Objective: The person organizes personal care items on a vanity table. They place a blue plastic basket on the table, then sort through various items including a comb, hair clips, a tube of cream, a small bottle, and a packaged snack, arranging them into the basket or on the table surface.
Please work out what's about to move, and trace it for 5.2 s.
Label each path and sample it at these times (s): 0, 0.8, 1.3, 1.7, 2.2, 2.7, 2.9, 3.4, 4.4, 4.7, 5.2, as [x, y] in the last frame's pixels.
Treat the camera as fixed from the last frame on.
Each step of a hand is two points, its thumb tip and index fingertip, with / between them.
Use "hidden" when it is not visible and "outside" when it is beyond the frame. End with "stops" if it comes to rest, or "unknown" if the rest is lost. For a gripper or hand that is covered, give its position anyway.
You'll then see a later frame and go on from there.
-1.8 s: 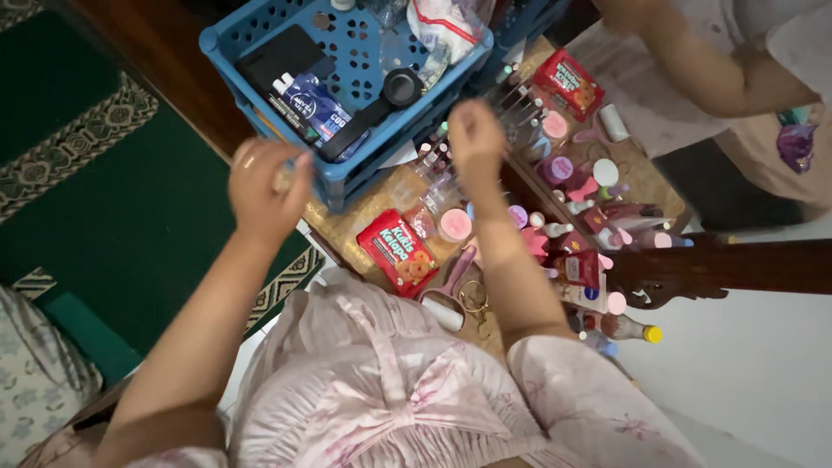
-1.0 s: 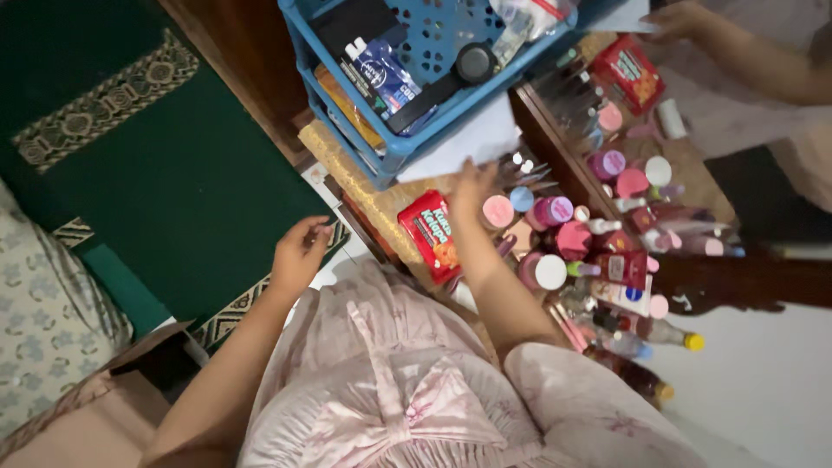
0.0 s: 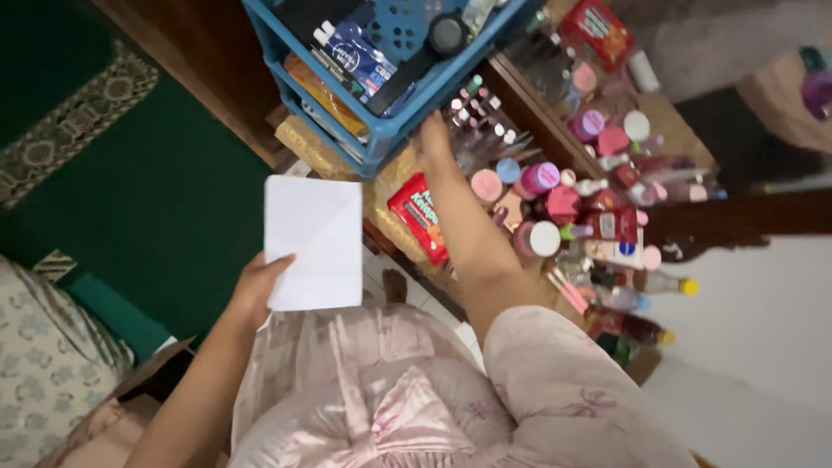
folded white paper: [313, 243] [359, 250] [407, 235] hidden hidden hidden hidden hidden hidden hidden hidden
folded white paper: hidden [456, 186] [418, 238] [425, 226] [420, 236] stops
pale smartphone in clear cover: hidden hidden hidden hidden hidden [423, 187] [441, 216] [436, 211] stops
clear phone case with pink rim: hidden hidden hidden hidden hidden hidden hidden hidden [415, 153] [433, 180] [385, 227]
left hand: [293, 257]/[293, 249] [343, 261]/[338, 245] [391, 238]/[390, 230] [363, 237]/[363, 234] [298, 272]/[300, 267] [330, 259]/[333, 253] [348, 249]/[349, 242] [340, 253]/[339, 247] [331, 259]/[334, 254] [377, 229]/[380, 227] [390, 212]/[384, 214]
right hand: [426, 103]/[419, 95] [470, 215]/[464, 198] [435, 248]/[437, 224] [451, 215]/[465, 192] [339, 115]/[346, 89] [451, 205]/[454, 200] [460, 232]/[462, 224] [407, 155]/[405, 147] [427, 161]/[425, 154] [463, 203]/[461, 199] [426, 255]/[422, 245]

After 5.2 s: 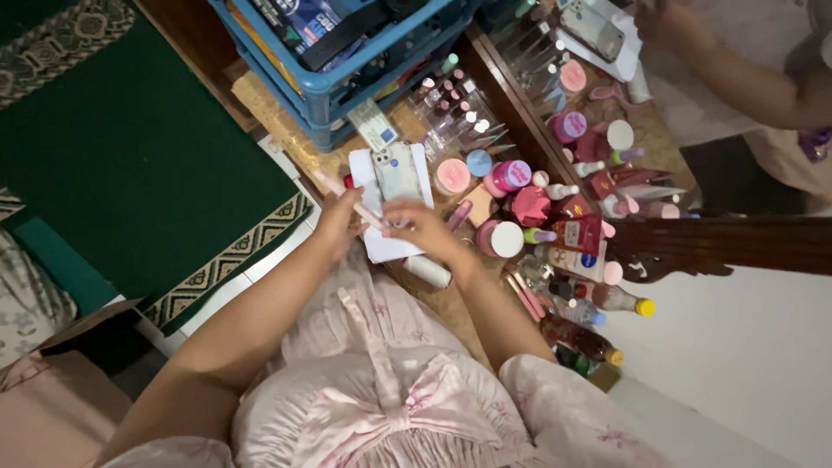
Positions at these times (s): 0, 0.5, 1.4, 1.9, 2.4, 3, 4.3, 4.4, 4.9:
clear phone case with pink rim: [351, 202] [326, 190] [273, 211] [329, 200] [313, 216] [279, 218] hidden hidden hidden
grey-blue banknote: [373, 125] [374, 134] [282, 221] [332, 211] [323, 229] [294, 234] hidden hidden hidden
green banknote: hidden hidden hidden [356, 178] [314, 216] [289, 221] hidden hidden hidden
solid pink phone case: hidden hidden hidden hidden hidden hidden [329, 213] [333, 217] [391, 203]
left hand: [359, 186]/[355, 188] [327, 190]/[319, 172] [283, 215]/[274, 204] [329, 201]/[321, 181] [318, 209]/[305, 186] [288, 211]/[273, 192] [331, 201]/[342, 193] [334, 206]/[344, 199] [369, 208]/[368, 212]
right hand: [389, 235]/[387, 224] [389, 137]/[387, 128] [333, 85]/[337, 72] [378, 196]/[372, 178] [359, 164]/[364, 148] [363, 85]/[364, 74] [354, 227]/[362, 222] [352, 233]/[361, 225] [411, 207]/[413, 198]

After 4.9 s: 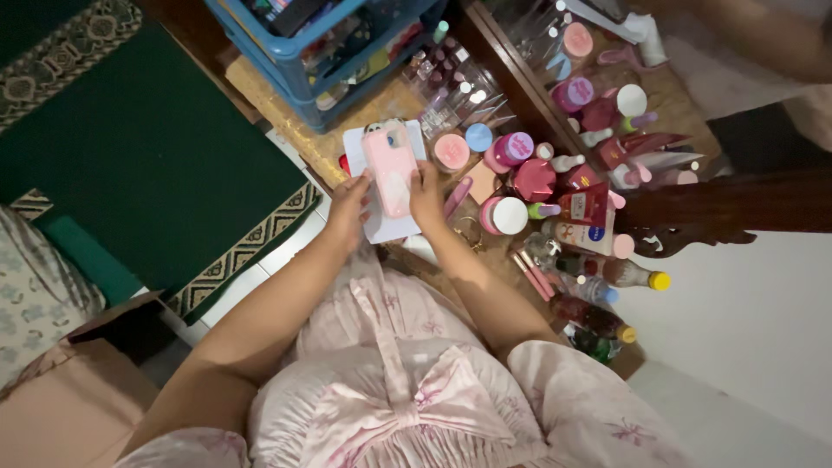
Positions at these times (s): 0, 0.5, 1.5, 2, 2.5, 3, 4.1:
round white and green item: hidden hidden [314, 198] [218, 192] hidden hidden hidden
yellow emblem badge: hidden hidden hidden hidden [219, 180] [208, 184] [269, 183]
left hand: [368, 174]/[368, 179] [310, 191]/[310, 187] [300, 178]/[311, 169] [194, 166]/[223, 171] [204, 169]/[224, 150] [196, 174]/[214, 153] [258, 171]/[280, 155]
right hand: [413, 172]/[415, 164] [362, 100]/[365, 85] [335, 149]/[330, 147] [314, 83]/[314, 71] [312, 71]/[314, 57] [307, 47]/[310, 33] [406, 107]/[370, 103]

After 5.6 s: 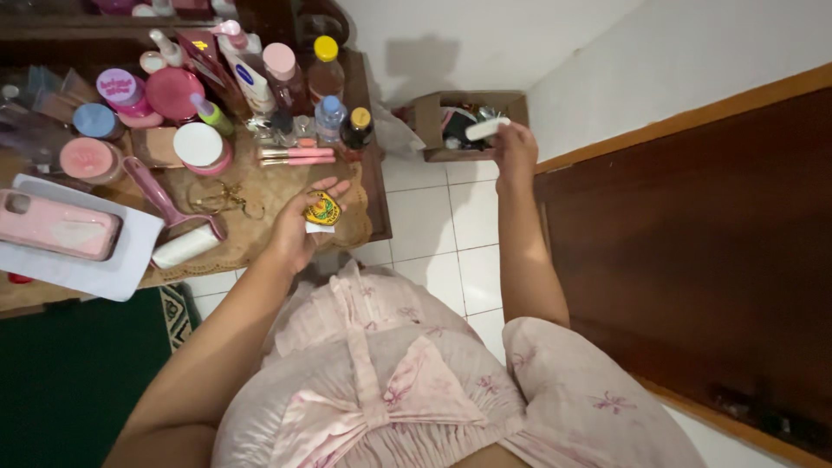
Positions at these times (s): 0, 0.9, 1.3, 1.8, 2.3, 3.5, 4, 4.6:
yellow emblem badge: [321, 211] [281, 195] [276, 206] [280, 203] [264, 203] outside outside [46, 322]
small white tube: [486, 129] [276, 182] [271, 203] [276, 187] [278, 188] outside outside outside
left hand: [315, 199]/[334, 180] [300, 176]/[300, 165] [303, 198]/[299, 190] [308, 196]/[306, 182] [293, 197]/[286, 180] outside outside [28, 307]/[28, 300]
right hand: [503, 127]/[502, 125] [340, 182]/[330, 160] [306, 192]/[301, 178] [321, 176]/[320, 162] [328, 178]/[330, 169] [73, 181]/[75, 176] [3, 111]/[2, 107] [32, 99]/[31, 100]

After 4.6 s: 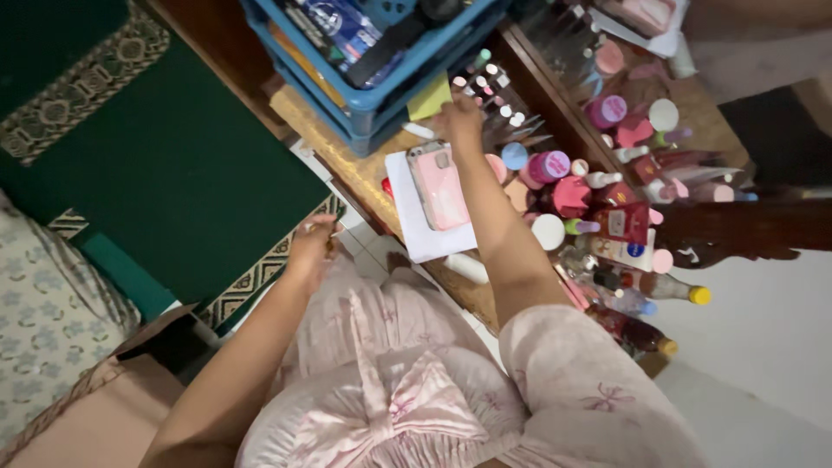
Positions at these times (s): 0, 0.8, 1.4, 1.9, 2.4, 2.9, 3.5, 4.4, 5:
yellow emblem badge: [328, 243] [392, 207] [360, 221] [372, 208] [345, 205] [346, 205] [356, 208] [332, 220] [304, 255]
yellow paper slips: [430, 97] [430, 197] [408, 203] [402, 208] [389, 194] [393, 192] [395, 198] [404, 146] hidden
left hand: [330, 226]/[330, 219] [412, 205]/[410, 198] [371, 209]/[371, 192] [403, 205]/[373, 179] [369, 194]/[363, 183] [370, 194]/[364, 183] [386, 198]/[369, 179] [352, 215]/[350, 203] [320, 243]/[322, 232]
right hand: [447, 106]/[443, 103] [447, 220]/[442, 209] [426, 201]/[424, 184] [412, 211]/[417, 200] [435, 202]/[425, 188] [445, 199]/[430, 180] [417, 203]/[409, 189] [419, 152]/[418, 141] [360, 98]/[367, 81]

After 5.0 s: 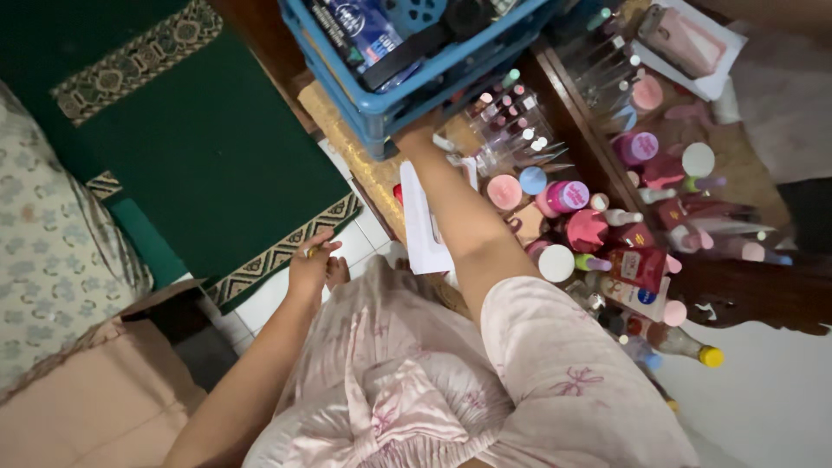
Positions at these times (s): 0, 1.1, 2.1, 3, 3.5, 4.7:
solid pink phone case: [437, 218] [448, 189] hidden [414, 117] [414, 117] hidden
yellow emblem badge: [309, 252] [308, 234] [315, 259] [340, 268] [350, 267] [349, 259]
left hand: [327, 243]/[330, 231] [330, 233]/[329, 221] [321, 240]/[314, 228] [348, 248]/[343, 236] [354, 247]/[354, 233] [358, 238]/[355, 226]
right hand: [388, 104]/[398, 87] [431, 209]/[477, 167] [383, 104]/[385, 76] [458, 61]/[480, 31] [393, 102]/[427, 85] [465, 70]/[466, 43]

